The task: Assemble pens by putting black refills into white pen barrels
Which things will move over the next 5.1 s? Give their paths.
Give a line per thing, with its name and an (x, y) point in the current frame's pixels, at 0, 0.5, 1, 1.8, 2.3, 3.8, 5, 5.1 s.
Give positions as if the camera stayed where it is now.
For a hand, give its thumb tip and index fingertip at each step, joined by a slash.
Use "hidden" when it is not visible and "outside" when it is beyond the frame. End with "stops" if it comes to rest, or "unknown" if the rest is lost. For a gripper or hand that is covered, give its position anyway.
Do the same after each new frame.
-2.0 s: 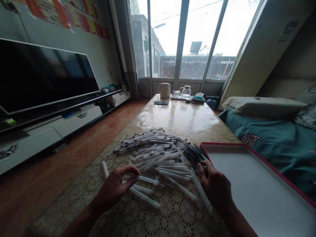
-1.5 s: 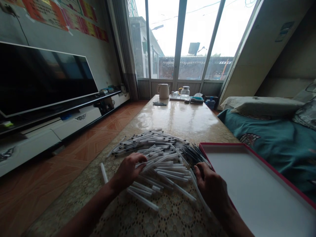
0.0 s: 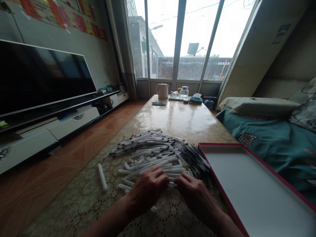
white pen barrel: (171, 183) (170, 190) (169, 193) (181, 173) (167, 176) stops
left hand: (167, 182)/(166, 185) (166, 189)/(165, 191) (166, 192)/(158, 201) (145, 167)/(145, 169) (163, 173)/(164, 172) (157, 169)/(158, 169) stops
right hand: (177, 184)/(176, 187) (174, 195)/(178, 201) (170, 198)/(175, 203) (181, 178)/(179, 184) (179, 181)/(177, 189) (180, 177)/(179, 184) (181, 176)/(181, 189) (180, 176)/(181, 187)

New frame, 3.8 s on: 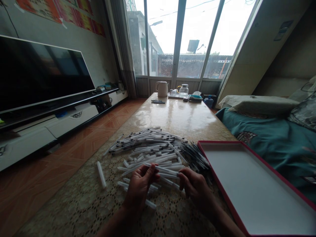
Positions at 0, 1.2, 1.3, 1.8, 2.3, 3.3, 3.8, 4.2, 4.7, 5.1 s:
white pen barrel: (165, 170) (165, 171) (165, 171) (164, 170) (138, 158) (136, 176) (139, 177) (139, 177) hidden hidden
black pen refill: hidden hidden hidden (180, 173) (193, 162) (196, 162) hidden hidden hidden hidden
left hand: (157, 166)/(157, 166) (158, 167)/(158, 168) (158, 167)/(158, 168) (156, 166)/(156, 166) (135, 157)/(133, 158) (136, 176)/(137, 168) (140, 149)/(144, 148) (139, 153)/(143, 154) (146, 150)/(147, 152) (148, 149)/(148, 149)
right hand: (180, 175)/(179, 181) (180, 173)/(180, 186) (179, 174)/(180, 184) (181, 173)/(180, 174) (196, 164)/(196, 168) (196, 166)/(197, 167) (195, 167)/(196, 170) (194, 167)/(196, 173) (194, 167)/(195, 173) (193, 167)/(193, 172)

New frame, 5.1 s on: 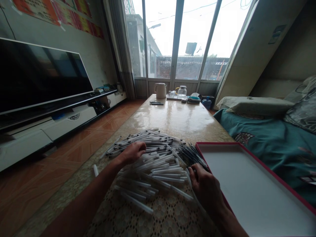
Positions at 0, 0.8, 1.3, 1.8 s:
white pen barrel: (145, 151) (167, 182) (167, 193) (163, 190)
left hand: (145, 151)/(146, 151) (159, 181)/(159, 183) (164, 191)/(156, 199) (161, 184)/(149, 194)
right hand: (191, 169)/(191, 174) (176, 187)/(181, 194) (171, 196)/(177, 204) (168, 193)/(173, 198)

